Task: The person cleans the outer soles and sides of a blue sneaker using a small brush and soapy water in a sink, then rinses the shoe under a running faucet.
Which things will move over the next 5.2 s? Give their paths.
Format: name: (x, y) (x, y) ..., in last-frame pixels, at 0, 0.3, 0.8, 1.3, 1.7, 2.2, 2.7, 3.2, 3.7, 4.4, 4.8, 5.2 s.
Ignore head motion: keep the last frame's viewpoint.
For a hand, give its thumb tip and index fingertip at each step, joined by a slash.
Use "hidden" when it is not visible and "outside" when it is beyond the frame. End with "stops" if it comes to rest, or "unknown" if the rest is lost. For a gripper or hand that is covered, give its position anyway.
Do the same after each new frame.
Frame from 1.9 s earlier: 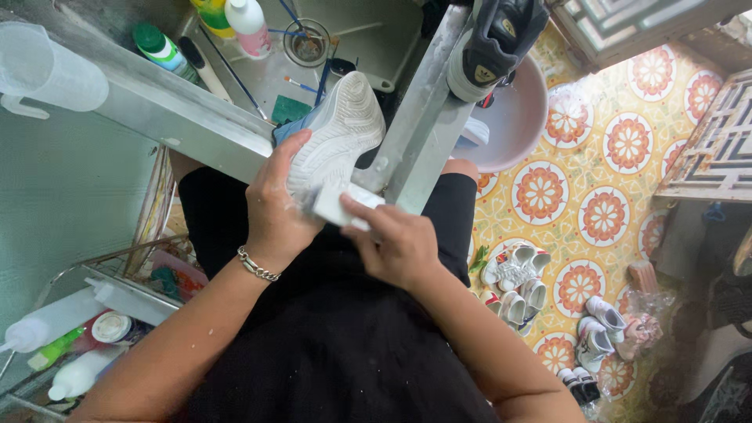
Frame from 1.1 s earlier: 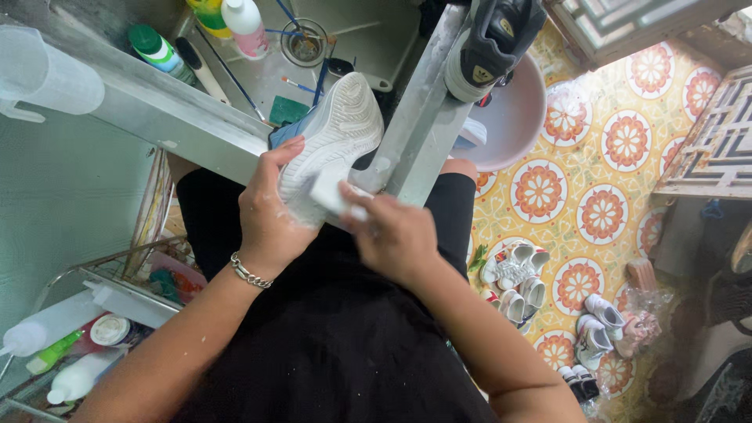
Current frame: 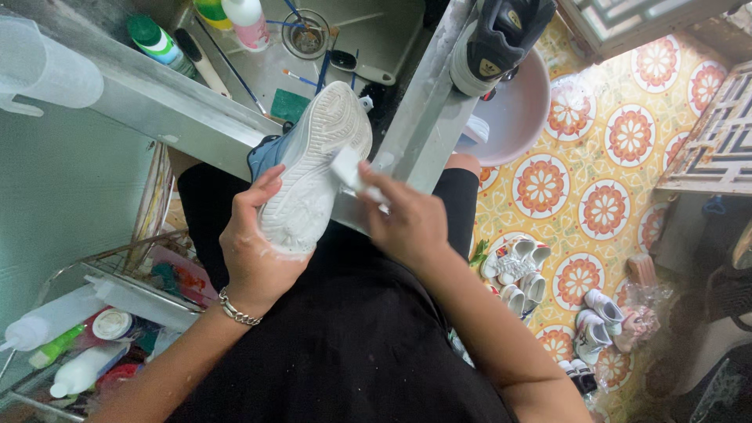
small white scrub brush: (354, 173) (334, 172) (353, 143) (349, 144) (323, 174) (362, 148) (362, 162) (301, 216) (298, 208) (335, 170) (302, 233) (347, 186)
left hand: (317, 228)/(274, 190) (317, 232)/(278, 193) (314, 230)/(275, 194) (316, 227)/(266, 187) (315, 221)/(262, 196) (316, 223)/(263, 195) (319, 225)/(267, 198) (325, 219)/(271, 192) (324, 219)/(278, 170) (332, 225)/(294, 150) (319, 224)/(276, 164) (314, 229)/(265, 176)
right hand: (356, 207)/(355, 177) (343, 205)/(341, 175) (350, 179)/(350, 151) (350, 178)/(346, 148) (336, 206)/(333, 175) (356, 181)/(359, 155) (366, 187)/(365, 163) (336, 224)/(328, 192) (329, 228)/(317, 195) (347, 204)/(336, 168) (340, 239)/(325, 211) (353, 210)/(350, 183)

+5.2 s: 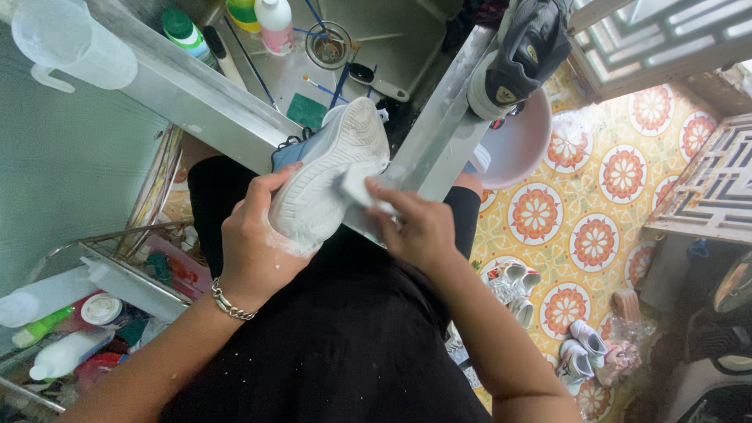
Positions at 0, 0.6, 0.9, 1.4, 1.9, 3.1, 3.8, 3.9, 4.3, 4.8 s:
light blue sneaker with white sole: (329, 169) (327, 169) (327, 168) (345, 140) (291, 65) (314, 47) (334, 62) (332, 36) (337, 73) (326, 67)
small white scrub brush: (363, 188) (372, 178) (367, 184) (432, 135) (370, 52) (385, 26) (386, 19) (336, 70) (386, 23) (388, 30)
left hand: (329, 225)/(291, 170) (323, 228)/(294, 167) (327, 221)/(296, 165) (339, 225)/(265, 174) (289, 79)/outside (349, 87)/outside (357, 94)/outside (358, 99)/outside (359, 116)/outside (348, 108)/outside
right hand: (366, 212)/(366, 185) (370, 207)/(370, 182) (365, 221)/(363, 191) (400, 153)/(392, 147) (335, 127)/(344, 65) (401, 74)/(409, 11) (394, 79)/(396, 30) (381, 97)/(382, 53) stops

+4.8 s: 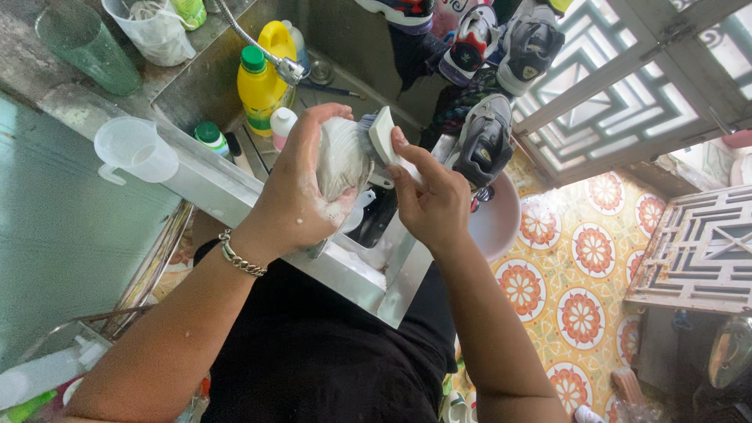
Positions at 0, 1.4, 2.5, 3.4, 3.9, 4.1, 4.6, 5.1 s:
light blue sneaker with white sole: (343, 165) (318, 150) (306, 148) (319, 155) (356, 166) (349, 182) (362, 158) (360, 158)
small white scrub brush: (385, 139) (353, 200) (346, 154) (355, 189) (372, 212) (364, 156) (365, 185) (363, 209)
left hand: (357, 191)/(342, 110) (332, 167)/(307, 98) (322, 162)/(290, 95) (317, 136)/(305, 100) (349, 132)/(350, 114) (348, 128)/(357, 118) (342, 118)/(360, 114) (336, 114)/(361, 111)
right hand: (382, 179)/(384, 151) (356, 209)/(362, 190) (350, 196)/(357, 175) (353, 211)/(361, 188) (374, 220)/(381, 199) (378, 198)/(387, 174) (369, 215)/(378, 192) (363, 228)/(372, 206)

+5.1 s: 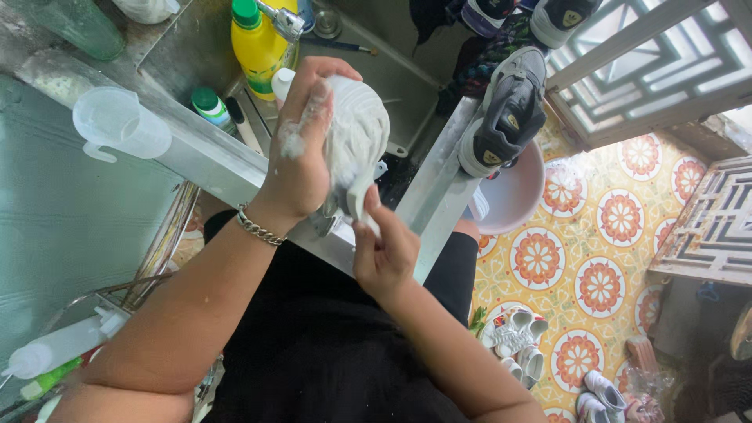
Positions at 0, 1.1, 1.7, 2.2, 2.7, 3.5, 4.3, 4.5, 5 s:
light blue sneaker with white sole: (350, 139) (320, 127) (308, 139) (301, 132) (298, 120) (297, 120) (294, 120) (283, 130) (250, 210)
small white scrub brush: (358, 194) (332, 172) (335, 206) (332, 155) (333, 173) (319, 179) (334, 170) (349, 220) (350, 168)
left hand: (319, 87)/(351, 83) (295, 70)/(302, 63) (308, 102)/(288, 72) (312, 109)/(279, 56) (305, 98)/(267, 33) (308, 102)/(276, 57) (289, 99)/(263, 42) (269, 113)/(242, 50) (221, 253)/(184, 211)
right hand: (359, 214)/(368, 190) (339, 208)/(349, 179) (338, 221)/(342, 195) (338, 195)/(345, 173) (338, 202)/(343, 176) (326, 207)/(327, 176) (338, 200)/(344, 173) (361, 235)/(358, 207) (362, 185)/(360, 172)

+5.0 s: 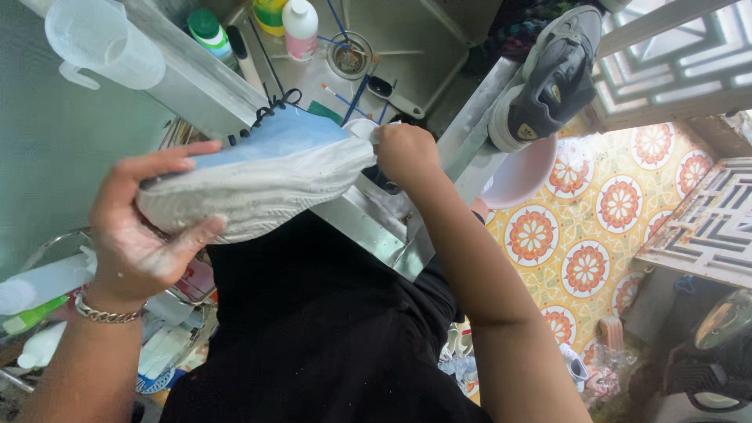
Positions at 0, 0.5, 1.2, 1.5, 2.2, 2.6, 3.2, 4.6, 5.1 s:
light blue sneaker with white sole: (268, 174) (284, 183) (332, 190) (337, 192) (347, 173) (354, 171) (349, 153) (316, 194) (304, 194)
small white scrub brush: (369, 134) (385, 141) (417, 156) (417, 157) (368, 218) (394, 205) (387, 228) (378, 199) (366, 178)
left hand: (231, 218)/(192, 165) (268, 268)/(244, 232) (307, 259)/(315, 241) (313, 264)/(320, 250) (320, 247)/(323, 232) (341, 238)/(330, 220) (367, 236)/(351, 201) (305, 285)/(276, 252) (283, 288)/(261, 253)
right hand: (380, 154)/(379, 139) (375, 151)/(376, 140) (421, 182)/(425, 164) (419, 185)/(422, 166) (393, 236)/(391, 208) (404, 226)/(406, 203) (400, 258)/(397, 229) (382, 232)/(381, 204) (384, 198)/(382, 170)

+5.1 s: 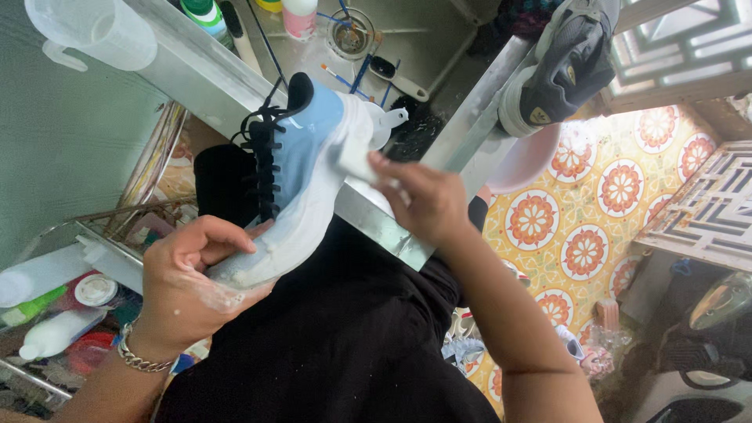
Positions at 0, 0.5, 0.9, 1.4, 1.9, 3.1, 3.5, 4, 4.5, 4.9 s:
light blue sneaker with white sole: (294, 179) (298, 176) (297, 177) (284, 167) (276, 117) (331, 139) (345, 136) (352, 136) (356, 137) (420, 137)
small white scrub brush: (358, 161) (346, 164) (363, 147) (400, 123) (391, 168) (428, 203) (440, 202) (425, 214) (412, 221) (447, 207)
left hand: (275, 276)/(251, 241) (265, 283)/(254, 248) (259, 282)/(248, 250) (201, 204)/(212, 168) (341, 197)/(386, 114) (413, 190)/(452, 138) (414, 196)/(454, 148) (420, 189)/(458, 151) (418, 201)/(461, 155) (400, 213)/(432, 155)
right hand: (377, 181)/(374, 153) (376, 187)/(371, 163) (380, 170)/(378, 145) (413, 146)/(412, 134) (402, 193)/(403, 175) (438, 232)/(443, 208) (444, 223)/(452, 203) (440, 235)/(446, 215) (434, 237)/(442, 219) (454, 227)/(463, 205)

